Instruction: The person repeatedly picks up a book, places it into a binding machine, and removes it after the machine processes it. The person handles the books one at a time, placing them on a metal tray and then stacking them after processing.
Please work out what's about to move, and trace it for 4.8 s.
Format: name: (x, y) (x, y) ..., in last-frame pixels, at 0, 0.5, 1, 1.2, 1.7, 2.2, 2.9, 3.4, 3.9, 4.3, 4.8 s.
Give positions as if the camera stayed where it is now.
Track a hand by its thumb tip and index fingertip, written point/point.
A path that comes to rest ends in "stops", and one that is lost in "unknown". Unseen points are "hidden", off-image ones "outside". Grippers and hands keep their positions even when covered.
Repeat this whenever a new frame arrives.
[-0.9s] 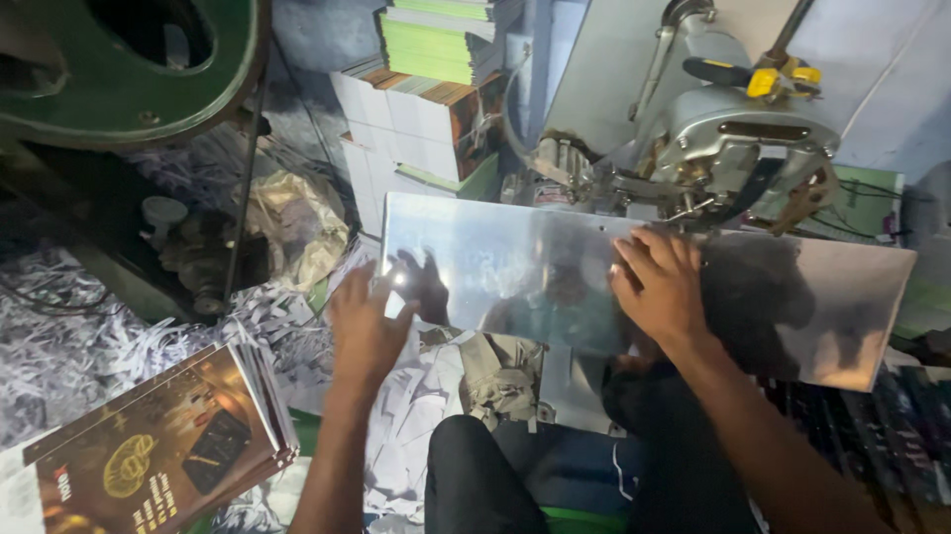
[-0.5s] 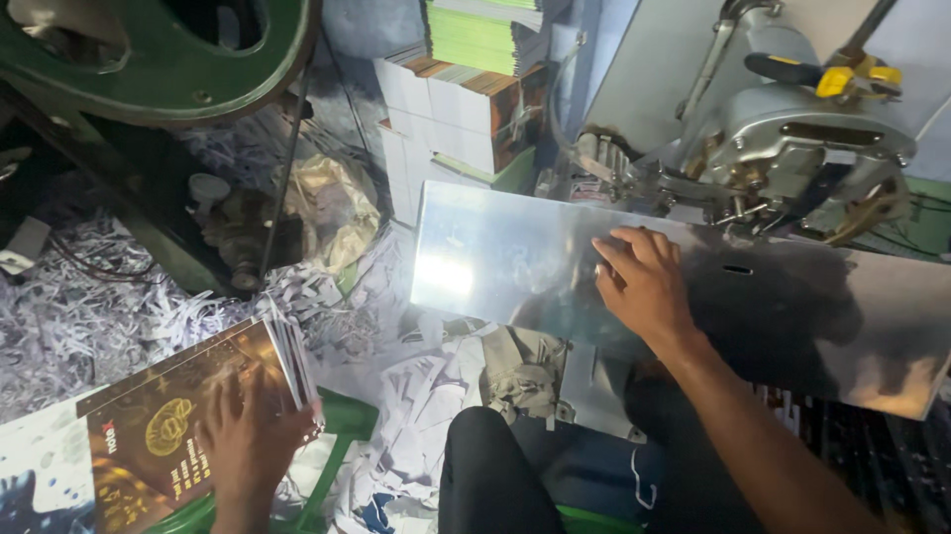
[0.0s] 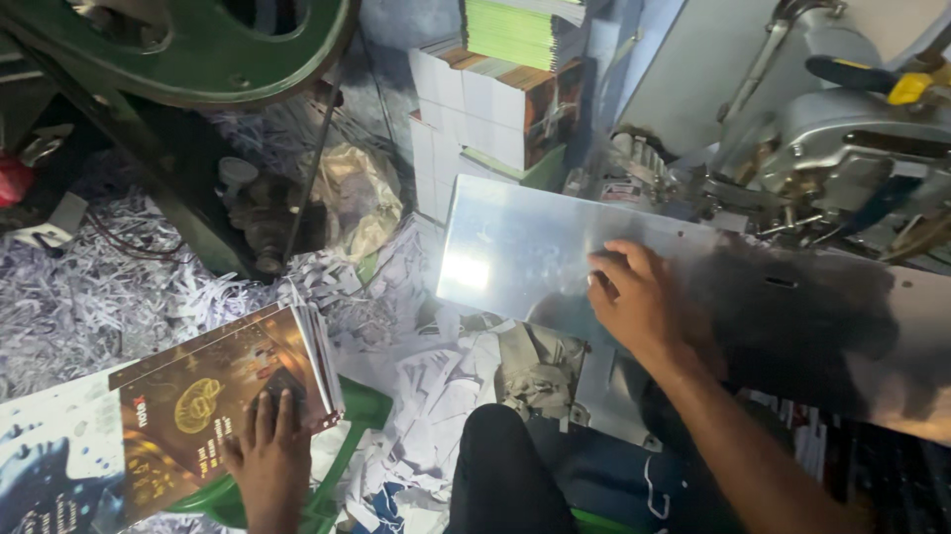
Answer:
long book with blue and brown glossy cover: (134, 438) (164, 455) (190, 461) (194, 458) (198, 457) (191, 453) (190, 449) (188, 449) (206, 445) (221, 427) (266, 399)
left hand: (306, 426)/(284, 395) (333, 452)/(326, 416) (357, 449)/(352, 408) (328, 400)/(331, 384) (319, 346)/(300, 328) (314, 341)/(294, 325) (301, 338)/(283, 328) (295, 337)/(275, 328) (308, 342)/(294, 331) (323, 332)/(308, 315) (233, 355)/(223, 347)
right hand: (593, 280)/(592, 260) (442, 352)/(445, 332) (380, 401)/(375, 387) (385, 398)/(378, 380) (386, 390)/(384, 371) (377, 393)/(393, 355) (380, 398)/(375, 380) (382, 394)/(379, 375) (379, 391)/(393, 372) (391, 385)/(381, 385) (442, 352)/(431, 350)

